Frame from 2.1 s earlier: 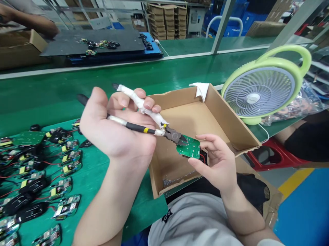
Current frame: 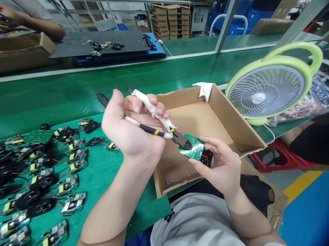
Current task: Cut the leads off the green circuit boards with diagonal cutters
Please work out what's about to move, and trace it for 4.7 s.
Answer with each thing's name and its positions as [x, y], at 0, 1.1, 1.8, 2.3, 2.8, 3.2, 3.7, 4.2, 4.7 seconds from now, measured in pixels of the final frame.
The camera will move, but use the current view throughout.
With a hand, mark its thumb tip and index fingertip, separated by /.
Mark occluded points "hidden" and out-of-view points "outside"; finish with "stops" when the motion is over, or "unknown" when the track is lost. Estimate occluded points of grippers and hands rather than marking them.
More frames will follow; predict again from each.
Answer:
diagonal cutters with taped handles: [157, 126] [155, 127] [155, 129] [145, 123] [147, 121] [150, 121] [151, 123] [159, 124] [156, 123]
left hand: [117, 88]/[136, 115] [107, 87]/[131, 117] [104, 92]/[124, 120] [92, 84]/[112, 112] [93, 87]/[119, 95] [102, 87]/[124, 96] [102, 85]/[127, 104] [121, 89]/[140, 112] [111, 87]/[130, 111]

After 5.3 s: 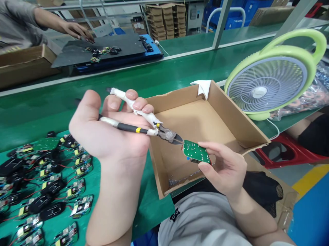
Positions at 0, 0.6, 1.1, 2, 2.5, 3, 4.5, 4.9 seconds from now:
diagonal cutters with taped handles: [141, 122] [148, 126] [147, 126] [166, 130] [170, 130] [166, 131] [160, 125] [159, 124]
green circuit board with black plug: [196, 152] [188, 151] [188, 151] [190, 172] [191, 171] [190, 169] [193, 163] [193, 163]
left hand: [78, 89]/[105, 111] [97, 96]/[117, 116] [80, 91]/[112, 117] [150, 89]/[151, 108] [158, 93]/[157, 110] [146, 93]/[147, 115] [139, 92]/[142, 103] [138, 92]/[142, 103]
right hand: [194, 161]/[198, 146] [188, 161]/[195, 141] [188, 164]/[194, 142] [198, 184]/[185, 157] [198, 183]/[187, 154] [198, 182]/[186, 154] [203, 176]/[190, 149] [204, 175]/[191, 150]

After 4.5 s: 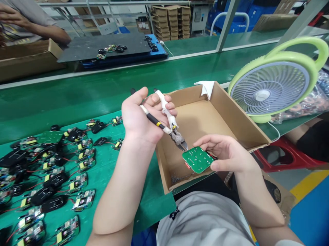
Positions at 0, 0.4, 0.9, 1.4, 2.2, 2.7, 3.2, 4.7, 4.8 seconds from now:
diagonal cutters with taped handles: [166, 122] [165, 121] [166, 121] [169, 124] [172, 123] [169, 126] [148, 115] [133, 120] [140, 122]
green circuit board with black plug: [198, 160] [198, 160] [198, 161] [191, 158] [193, 145] [187, 150] [193, 148] [187, 159] [187, 157]
left hand: [147, 89]/[151, 100] [147, 89]/[150, 100] [148, 90]/[151, 101] [138, 86]/[152, 106] [139, 100]/[158, 114] [141, 99]/[150, 118] [100, 91]/[117, 103] [72, 86]/[86, 100] [84, 86]/[96, 101]
right hand: [207, 172]/[195, 146] [209, 171]/[195, 148] [209, 173]/[196, 148] [197, 172]/[193, 147] [193, 157]/[196, 136] [188, 161]/[192, 140] [193, 159]/[194, 142] [198, 169]/[181, 141] [199, 169]/[182, 140]

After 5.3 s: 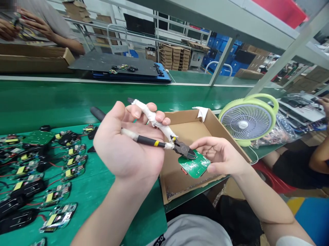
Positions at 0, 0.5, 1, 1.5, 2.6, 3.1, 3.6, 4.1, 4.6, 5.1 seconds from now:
diagonal cutters with taped handles: [159, 136] [161, 138] [165, 137] [160, 133] hidden hidden hidden hidden outside [194, 168]
green circuit board with black plug: [194, 164] [191, 160] [189, 156] [185, 151] outside hidden hidden hidden hidden hidden
green circuit board with black plug: [59, 217] [59, 217] [59, 217] [59, 217] [59, 217] [63, 215] [67, 214] [70, 212] hidden [209, 147]
left hand: [121, 102]/[130, 122] [125, 103]/[135, 123] [134, 106]/[144, 125] [133, 108]/[141, 122] unknown
right hand: [204, 175]/[191, 149] [194, 172]/[192, 146] [194, 165]/[194, 144] [192, 158]/[193, 142] outside unknown

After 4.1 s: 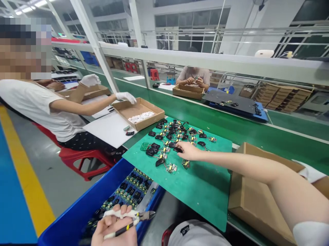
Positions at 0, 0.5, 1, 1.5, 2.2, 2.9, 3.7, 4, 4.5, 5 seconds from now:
diagonal cutters with taped handles: [130, 221] [200, 188] [292, 197] [293, 188] [273, 171] [264, 165] [255, 171] [255, 173] [248, 172] [248, 169]
green circuit board with black plug: [186, 163] [227, 180] [315, 202] [311, 201] [300, 206] [294, 209] [287, 207] [288, 206] [283, 204] [279, 201]
left hand: [106, 218]/[107, 229] [207, 167]/[206, 171] outside/[305, 194] outside/[315, 194] [266, 148]/[267, 156] [246, 140]/[255, 151] [240, 147]/[245, 160] [241, 151]/[245, 163] [235, 148]/[241, 161] [231, 141]/[248, 149]
right hand: [173, 152]/[174, 149] [234, 162]/[231, 148] outside outside outside/[314, 199] [309, 218]/[326, 209] [294, 219]/[321, 208] [295, 219]/[322, 208] [290, 218]/[312, 206] [285, 216]/[303, 204]

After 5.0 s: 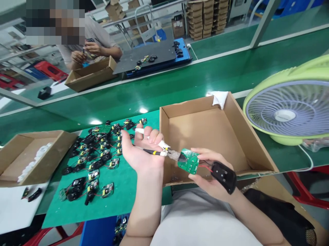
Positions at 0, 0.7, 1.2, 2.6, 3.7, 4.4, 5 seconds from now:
diagonal cutters with taped handles: [157, 148] [154, 145] [156, 145] [156, 148] [158, 152] [161, 155] [160, 157]
green circuit board with black plug: [188, 161] [189, 155] [189, 158] [190, 159] [198, 168] [196, 168] [195, 169]
left hand: [121, 131]/[138, 130] [124, 131]/[136, 129] [120, 135]/[139, 135] [125, 139]/[136, 147] [128, 140]/[136, 146] [131, 141]/[142, 151] [127, 143]/[139, 152]
right hand: [190, 177]/[196, 159] [191, 166]/[198, 153] [191, 169]/[197, 155] [192, 171]/[199, 155] [204, 175]/[208, 159] [198, 182]/[208, 163] [197, 185]/[207, 165]

